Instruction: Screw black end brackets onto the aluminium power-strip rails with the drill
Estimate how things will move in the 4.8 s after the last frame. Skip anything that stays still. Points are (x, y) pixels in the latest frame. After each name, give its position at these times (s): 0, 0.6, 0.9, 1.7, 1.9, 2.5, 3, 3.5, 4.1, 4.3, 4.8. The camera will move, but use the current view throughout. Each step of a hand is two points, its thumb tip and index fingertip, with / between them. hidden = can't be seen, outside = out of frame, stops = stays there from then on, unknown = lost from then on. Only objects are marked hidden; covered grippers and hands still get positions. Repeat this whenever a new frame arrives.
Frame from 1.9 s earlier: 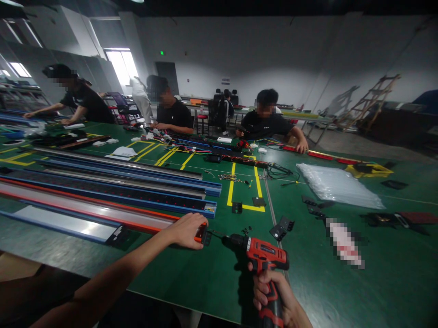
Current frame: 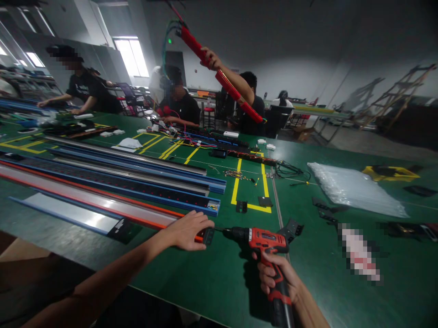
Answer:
left hand: (204, 248)/(211, 230) (204, 249)/(205, 237) stops

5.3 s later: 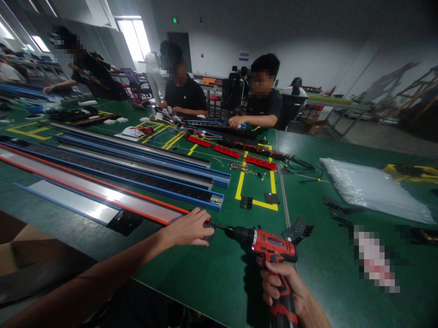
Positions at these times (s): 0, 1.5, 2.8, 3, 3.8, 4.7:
left hand: (208, 244)/(206, 232) (208, 244)/(207, 231) (207, 243)/(207, 213) (210, 242)/(205, 215) (209, 235)/(203, 219) (209, 244)/(213, 215)
right hand: (265, 264)/(262, 265) (267, 261)/(263, 262) (269, 267)/(261, 260) stops

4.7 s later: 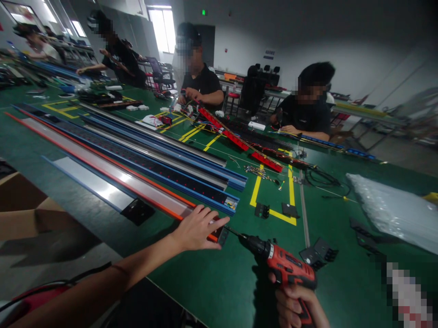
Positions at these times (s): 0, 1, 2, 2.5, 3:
red and black cordless drill: (287, 267) (290, 269) (290, 269) (290, 270) (295, 278)
left hand: (221, 250)/(227, 219) (217, 246)/(231, 222) (219, 244)/(230, 223) (220, 247)/(231, 227) (229, 242)/(234, 226)
right hand: (285, 289)/(277, 280) (284, 290)/(276, 280) (287, 294)/(278, 283) (286, 294)/(277, 283) (290, 307)/(280, 293)

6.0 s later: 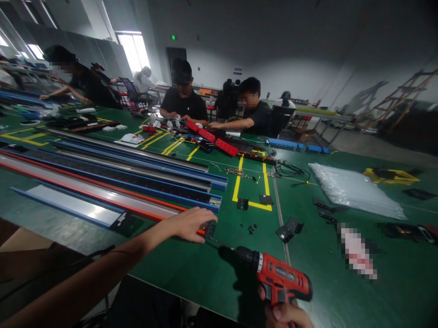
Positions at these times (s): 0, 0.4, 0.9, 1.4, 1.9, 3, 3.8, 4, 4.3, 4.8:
red and black cordless drill: (279, 277) (275, 270) (270, 267) (268, 266) (267, 264) (266, 262) stops
left hand: (204, 241)/(218, 223) (204, 236)/(212, 227) (203, 236)/(213, 227) (203, 236)/(212, 227) (203, 236)/(211, 227) stops
right hand: (275, 312)/(264, 298) (270, 299)/(260, 287) (264, 295)/(256, 284) (261, 293)/(254, 281) (262, 291)/(253, 281) (262, 279)/(255, 278) (263, 283)/(255, 279) (262, 281)/(254, 278) stops

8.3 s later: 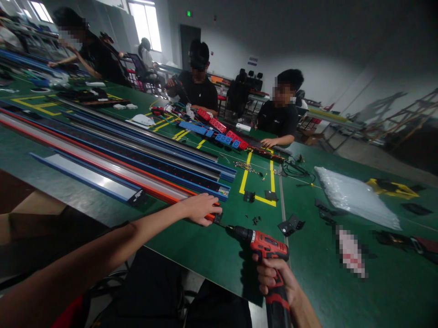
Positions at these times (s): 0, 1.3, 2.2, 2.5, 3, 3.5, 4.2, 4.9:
red and black cordless drill: (267, 249) (267, 249) (267, 249) (267, 248) (268, 246) (267, 248) (268, 249) (295, 263)
left hand: (210, 223)/(218, 214) (210, 224)/(218, 214) (210, 224)/(218, 214) (211, 223)/(217, 213) (211, 223)/(217, 214) (210, 223)/(217, 214) (210, 223)/(218, 214) (238, 219)/(238, 215)
right hand: (265, 261)/(259, 260) (264, 265)/(257, 260) (264, 259)/(254, 257) (263, 263)/(259, 261) (263, 263)/(260, 261) (262, 264)/(260, 262) (263, 263)/(256, 259) (288, 277)/(283, 266)

